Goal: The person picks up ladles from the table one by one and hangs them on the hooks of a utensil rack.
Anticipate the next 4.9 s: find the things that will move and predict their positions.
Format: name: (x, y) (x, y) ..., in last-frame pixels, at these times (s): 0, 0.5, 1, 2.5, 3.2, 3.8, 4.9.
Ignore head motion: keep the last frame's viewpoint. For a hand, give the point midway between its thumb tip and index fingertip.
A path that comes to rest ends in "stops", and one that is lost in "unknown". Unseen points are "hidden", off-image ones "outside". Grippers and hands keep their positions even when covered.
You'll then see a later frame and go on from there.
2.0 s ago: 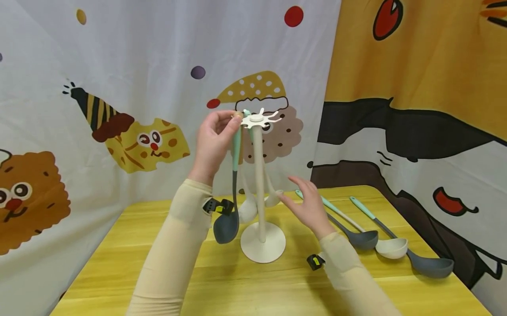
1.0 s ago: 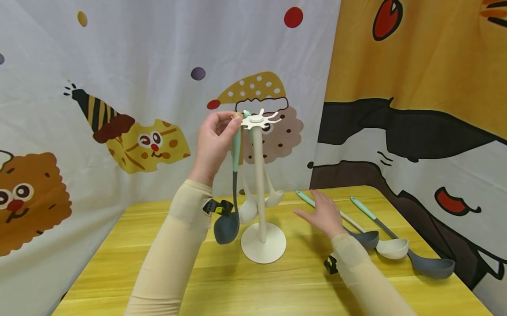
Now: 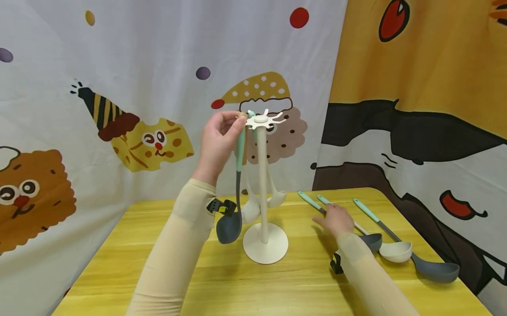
grey ladle with mint handle: (323, 212) (323, 212) (325, 212) (320, 217) (316, 204) (314, 197) (311, 184)
right hand: (321, 214) (329, 219) (334, 221) (333, 221) (322, 210) (320, 202) (315, 192)

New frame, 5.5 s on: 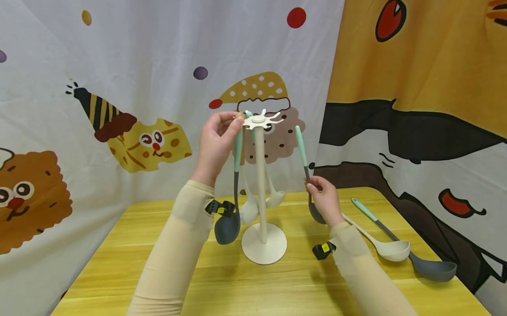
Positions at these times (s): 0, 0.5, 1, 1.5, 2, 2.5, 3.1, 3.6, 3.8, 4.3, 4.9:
grey ladle with mint handle: (307, 175) (307, 168) (305, 163) (300, 159) (297, 159) (294, 161) (292, 162) (287, 163) (286, 166) (284, 167) (281, 168)
right hand: (309, 182) (307, 177) (305, 172) (300, 169) (297, 169) (294, 170) (292, 171) (288, 174) (287, 176) (285, 177) (282, 179)

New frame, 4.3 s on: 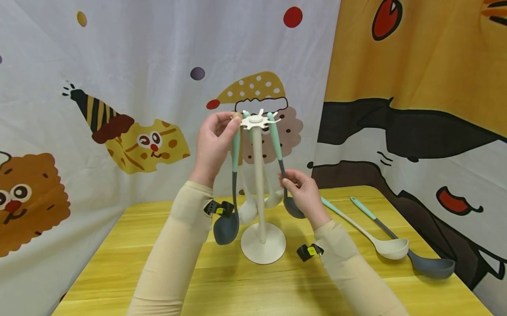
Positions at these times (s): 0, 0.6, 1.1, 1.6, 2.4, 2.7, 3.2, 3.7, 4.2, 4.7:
right hand: (283, 177) (281, 179) (279, 179) (281, 178) (291, 184) (295, 187) (304, 193) (311, 198) (316, 202) (322, 204)

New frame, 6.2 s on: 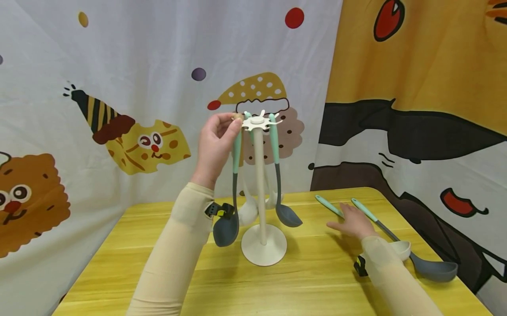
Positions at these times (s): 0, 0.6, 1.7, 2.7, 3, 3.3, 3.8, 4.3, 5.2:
white ladle with mint handle: (339, 213) (339, 213) (346, 220) (340, 221) (339, 223) (338, 220) (333, 211) (329, 204) (326, 197)
right hand: (336, 215) (343, 218) (349, 225) (346, 226) (345, 227) (342, 224) (334, 214) (331, 205) (328, 197)

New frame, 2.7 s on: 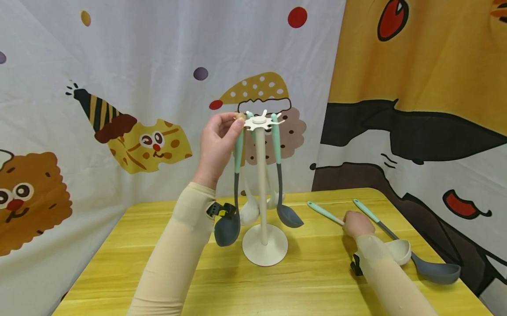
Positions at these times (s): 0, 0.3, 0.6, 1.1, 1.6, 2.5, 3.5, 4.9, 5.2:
white ladle with mint handle: (341, 222) (340, 224) (340, 221) (335, 212) (331, 204) (328, 198) (323, 186) (317, 175) (316, 172)
right hand: (348, 227) (346, 228) (344, 225) (336, 215) (332, 206) (330, 198) (325, 188) (318, 176) (316, 175)

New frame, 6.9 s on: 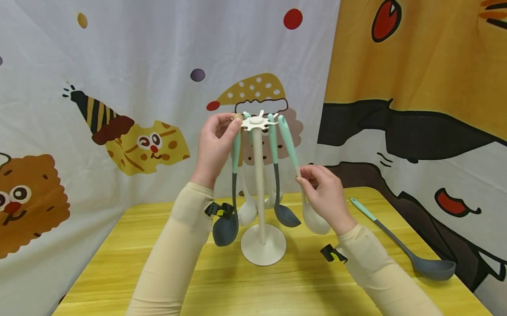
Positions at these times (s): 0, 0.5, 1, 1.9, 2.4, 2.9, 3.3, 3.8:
white ladle with mint handle: (299, 174) (296, 175) (294, 176) (292, 176) (290, 177) stops

